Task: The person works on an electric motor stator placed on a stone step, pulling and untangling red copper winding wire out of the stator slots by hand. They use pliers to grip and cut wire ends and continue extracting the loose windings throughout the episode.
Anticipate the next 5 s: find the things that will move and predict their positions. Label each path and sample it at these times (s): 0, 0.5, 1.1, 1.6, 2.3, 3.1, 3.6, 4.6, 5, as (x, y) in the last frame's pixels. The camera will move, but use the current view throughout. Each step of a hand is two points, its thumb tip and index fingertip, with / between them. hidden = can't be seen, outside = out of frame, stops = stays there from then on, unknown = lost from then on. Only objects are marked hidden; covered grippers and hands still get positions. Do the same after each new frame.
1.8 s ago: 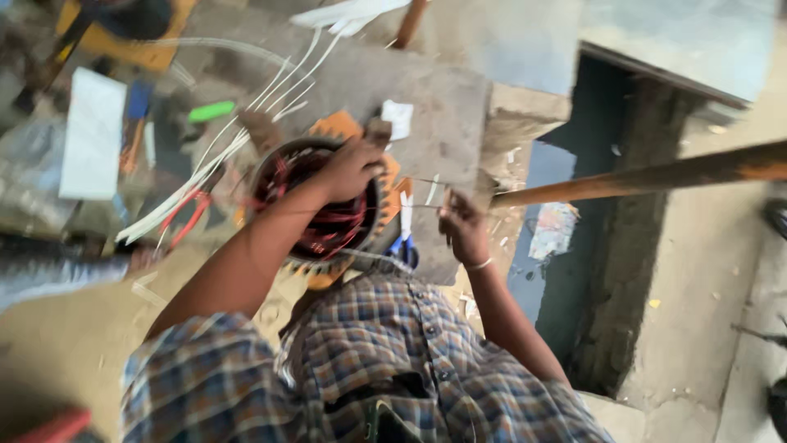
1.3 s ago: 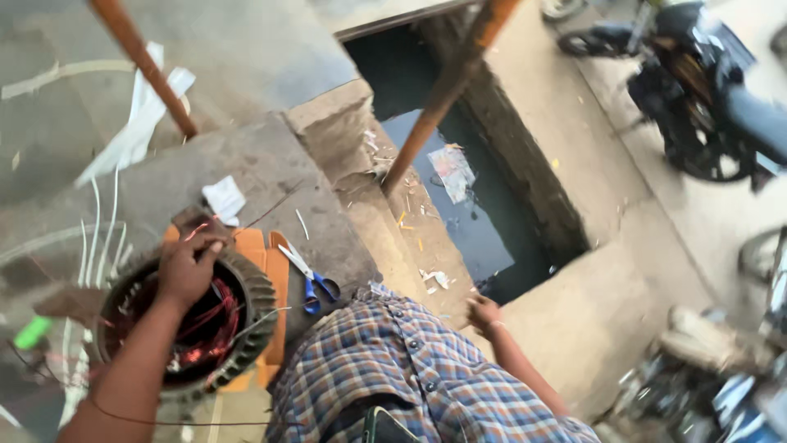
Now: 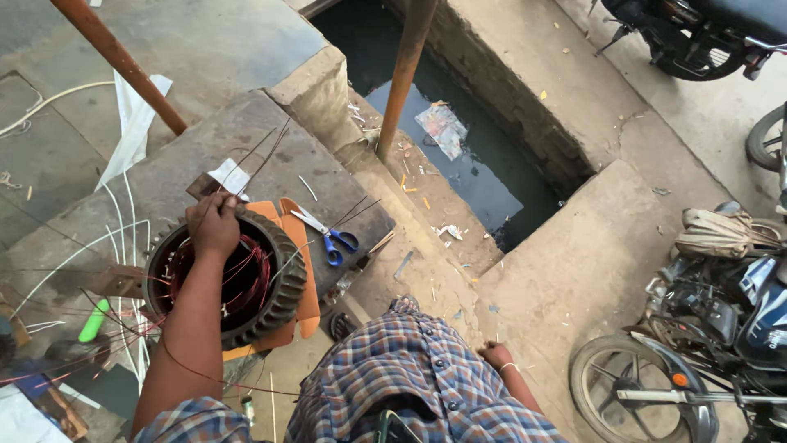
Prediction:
blue-handled scissors: (327, 233) (327, 233) (327, 233) (318, 229) (404, 290) (180, 430) (175, 438) (199, 357) (199, 357)
bundle of long white sleeves: (133, 314) (133, 314) (133, 314) (133, 314) (133, 314) (118, 365) (114, 362) (138, 338) (138, 338)
short white sleeve piece: hidden hidden hidden hidden hidden hidden hidden (233, 407) (293, 382)
copper lead wires: (246, 166) (254, 179) (266, 175) stops
left hand: (235, 191)/(237, 192) (254, 208)/(223, 181) (298, 390)/(294, 361) outside (167, 418)/(146, 416) (176, 417)/(185, 414) (180, 420)/(187, 417) (233, 407)/(232, 406) (291, 384)/(295, 377)
right hand: (463, 339)/(473, 336) (461, 310)/(468, 293) (327, 213)/(324, 201) (314, 237)/(315, 218) (389, 291)/(389, 289) outside outside (219, 387)/(201, 365) (349, 368)/(345, 355)

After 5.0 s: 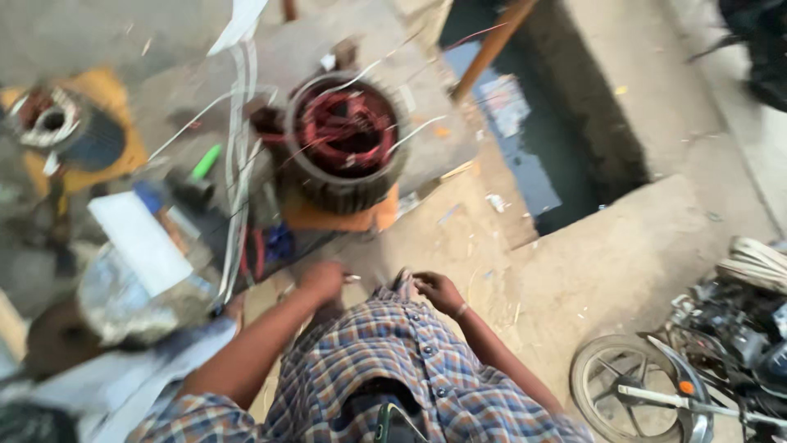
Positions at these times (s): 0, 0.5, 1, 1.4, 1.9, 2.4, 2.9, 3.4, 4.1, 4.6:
short white sleeve piece: (352, 279) (382, 201) (426, 87) (425, 78) (451, 57) (454, 27) (462, 23) (465, 63) (444, 106) (422, 96)
copper lead wires: (405, 57) (405, 57) (405, 57) (419, 134) (449, 96) (455, 68) (456, 64) (454, 89) (450, 97) (427, 74)
left hand: (351, 280)/(353, 276) (458, 140)/(473, 133) (424, 97)/(427, 88) (421, 86)/(425, 82) (446, 71)/(454, 62) (454, 46)/(459, 38) (461, 44)/(464, 32) (462, 78)/(457, 71) (434, 118)/(437, 109) (423, 111)/(422, 107)
right hand: (409, 278)/(405, 267) (477, 237)/(473, 229) (412, 120)/(403, 106) (407, 128)/(425, 122) (450, 96)/(443, 82) (447, 87)/(446, 67) (446, 89)/(448, 63) (445, 93)/(439, 84) (409, 134)/(403, 128) (402, 134)/(396, 130)

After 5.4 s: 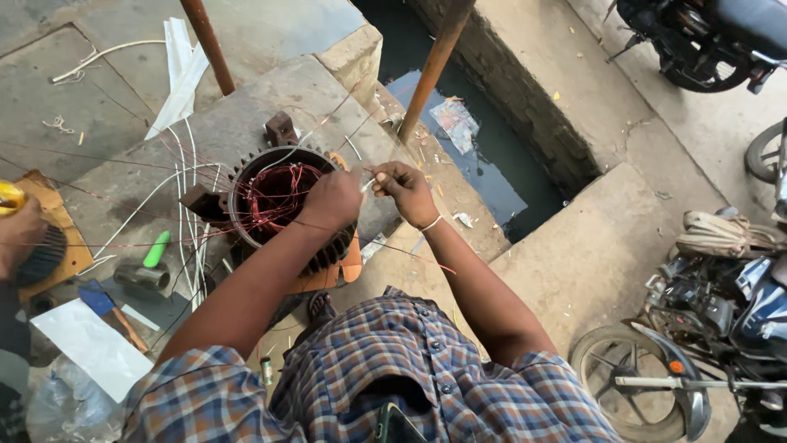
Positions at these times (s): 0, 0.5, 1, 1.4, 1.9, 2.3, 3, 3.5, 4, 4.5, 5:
short white sleeve piece: (368, 185) (365, 194) hidden hidden hidden hidden hidden (334, 186) stops
copper lead wires: (373, 176) (387, 178) (375, 174) (361, 163) (331, 148) (336, 149) (332, 151) (329, 153) (329, 161) (318, 164) (321, 167)
left hand: (357, 192)/(353, 181) (271, 147)/(263, 124) (374, 180)/(370, 170) (358, 170)/(358, 163) (338, 153)/(336, 150) (340, 150)/(340, 147) (339, 151)/(338, 148) (334, 154)/(334, 157) (334, 165)/(335, 168) (330, 174)/(332, 177) (324, 176)/(322, 177)
right hand: (377, 172)/(370, 171) (390, 177)/(388, 174) (386, 167)/(382, 169) (334, 123)/(317, 105) (330, 146)/(327, 145) (331, 146)/(328, 147) (320, 147)/(333, 144) (321, 149)/(330, 146) (333, 155)/(344, 154) (332, 161)/(327, 156) (331, 163)/(330, 160)

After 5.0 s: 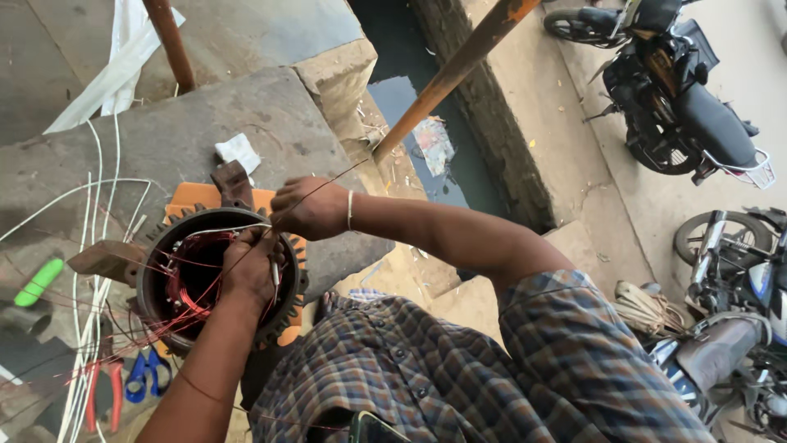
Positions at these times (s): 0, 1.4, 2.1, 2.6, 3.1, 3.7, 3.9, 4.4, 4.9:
short white sleeve piece: hidden hidden hidden hidden hidden hidden hidden (297, 201) (431, 134)
copper lead wires: (272, 225) (280, 216) (272, 223) (262, 224) (269, 222) (260, 223) (260, 221) (271, 216) (289, 208)
left hand: (275, 229)/(273, 230) (291, 222)/(296, 225) (291, 221)/(295, 225) (287, 218)/(292, 225) (287, 215)/(291, 219) (287, 211)/(291, 216) (284, 206)/(292, 214) (284, 203)/(285, 201) (285, 277)/(270, 258)
right hand: (283, 230)/(283, 226) (310, 203)/(312, 197) (299, 222)/(297, 221) (305, 213)/(281, 214) (303, 217)/(291, 213) (316, 202)/(286, 203) (292, 204)/(273, 206) (289, 185)/(299, 203) (413, 159)/(410, 136)

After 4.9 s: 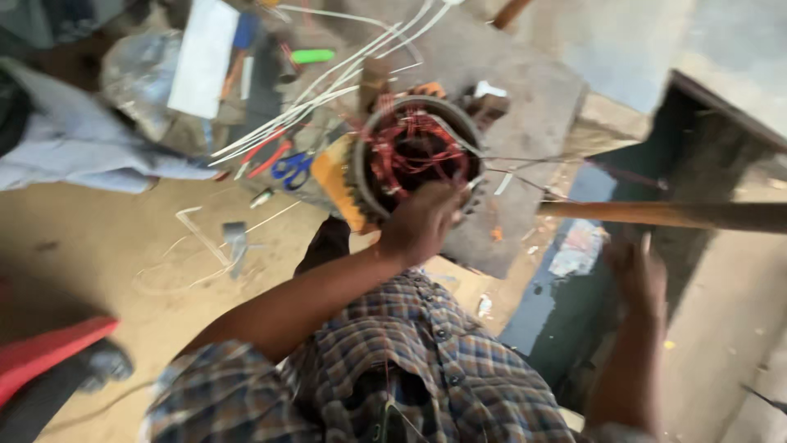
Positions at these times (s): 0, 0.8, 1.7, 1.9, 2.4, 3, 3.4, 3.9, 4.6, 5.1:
red-handled pliers: (273, 144) hidden hidden (239, 152) (320, 273) (454, 396) (448, 419) (488, 366) (618, 272) (565, 202)
short white sleeve piece: (646, 242) hidden (339, 436) outside hidden hidden hidden hidden hidden hidden
copper lead wires: (510, 170) (510, 170) (510, 170) (510, 170) (510, 170) (510, 170) (512, 171) (496, 179) (498, 181) (495, 187)
left hand: (451, 216)/(459, 194) (304, 143)/(309, 130) (313, 132)/(311, 117) (288, 157)/(282, 154) (357, 294)/(349, 293) (464, 375)/(493, 345) (496, 170)/(481, 168) (484, 181)/(481, 192) (470, 175)/(464, 178) (487, 179)/(476, 187)
right hand: (606, 243)/(623, 225) (402, 380)/(409, 372) (339, 421)/(340, 414) (336, 403)/(339, 398) (396, 415)/(400, 401) (422, 404)/(430, 375) (424, 405)/(427, 394) (465, 377)/(467, 367) (623, 319)/(639, 266) (595, 239)/(587, 191)

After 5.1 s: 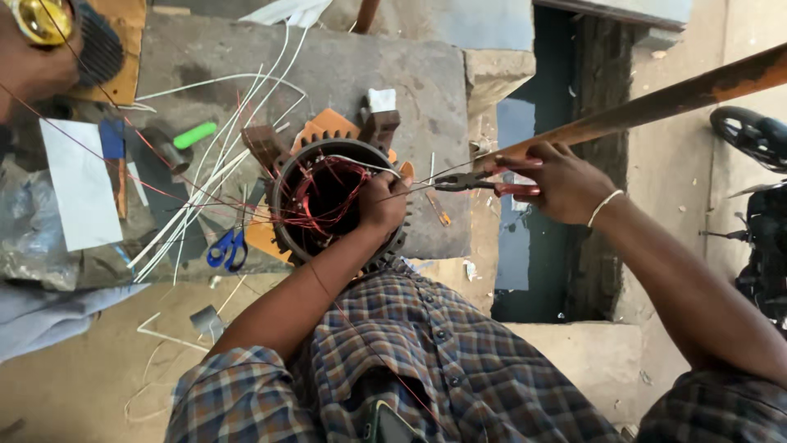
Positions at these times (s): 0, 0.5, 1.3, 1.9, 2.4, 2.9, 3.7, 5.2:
red-handled pliers: (482, 181) (458, 185) (454, 180) (483, 200) (469, 198) (457, 186) (488, 195) (494, 211)
right hand: (523, 199)/(498, 160) (473, 205)/(467, 172) (479, 195)/(468, 165) (507, 229)/(490, 206) (497, 201)/(494, 186) (490, 193)/(475, 174) (528, 203)/(514, 188) (509, 239)/(489, 212)

